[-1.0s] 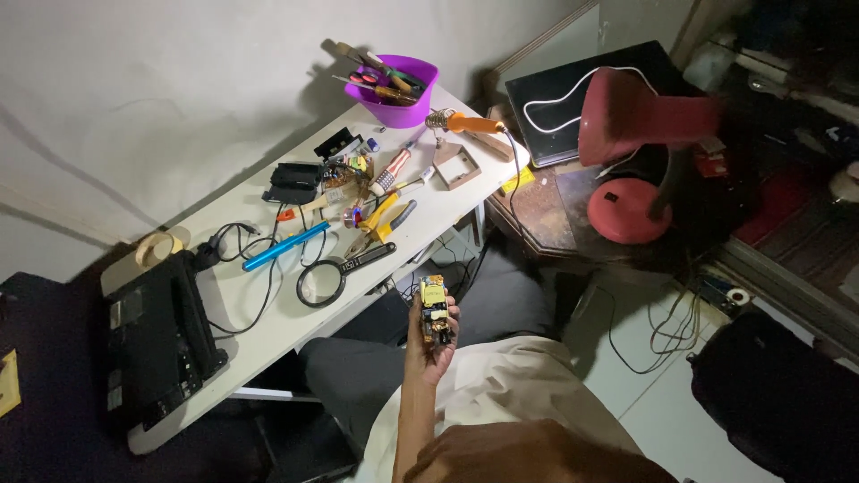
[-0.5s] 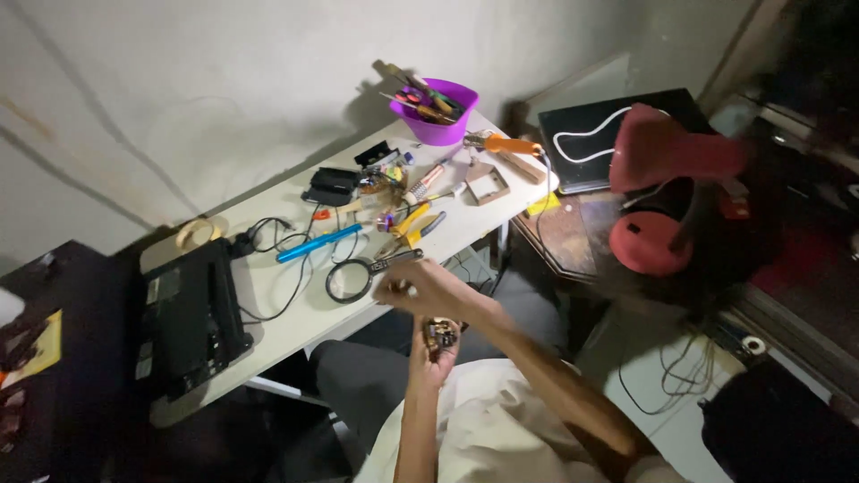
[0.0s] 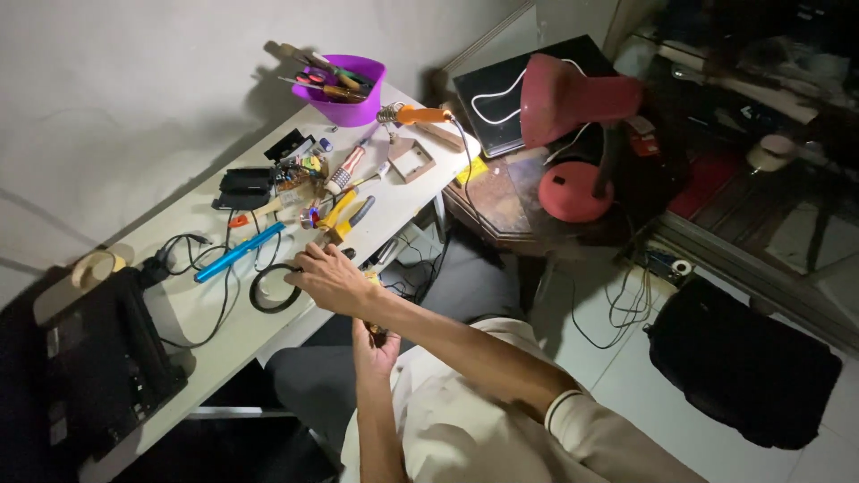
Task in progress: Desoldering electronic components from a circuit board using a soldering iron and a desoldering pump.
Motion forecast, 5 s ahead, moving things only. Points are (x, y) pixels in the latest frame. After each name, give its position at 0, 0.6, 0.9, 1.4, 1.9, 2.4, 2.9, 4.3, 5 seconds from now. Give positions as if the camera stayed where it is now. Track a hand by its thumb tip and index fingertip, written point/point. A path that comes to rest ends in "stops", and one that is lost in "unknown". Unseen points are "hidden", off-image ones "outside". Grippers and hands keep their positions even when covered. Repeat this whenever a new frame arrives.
small circuit board with yellow transformer: (374, 309) (355, 310) (343, 308) (337, 303) (349, 302) (352, 299) (353, 297) (351, 296) (284, 334)
black magnifying glass: (287, 282) (321, 271) (355, 282) (346, 330) (348, 328) (353, 329) (359, 333) (354, 338) (352, 270)
left hand: (356, 291)/(367, 294) (337, 291)/(349, 294) (327, 304)/(337, 288) (322, 298)/(338, 291) (342, 305)/(357, 300) (332, 300)/(352, 296) (335, 299)/(357, 294) (332, 303)/(362, 299) (261, 334)/(286, 315)
right hand: (304, 286)/(301, 279) (353, 291)/(347, 264) (384, 288)/(376, 267) (383, 320)/(372, 299) (384, 327)/(374, 296) (390, 327)/(376, 296) (396, 329)/(383, 304) (392, 329)/(376, 310) (373, 275)/(365, 260)

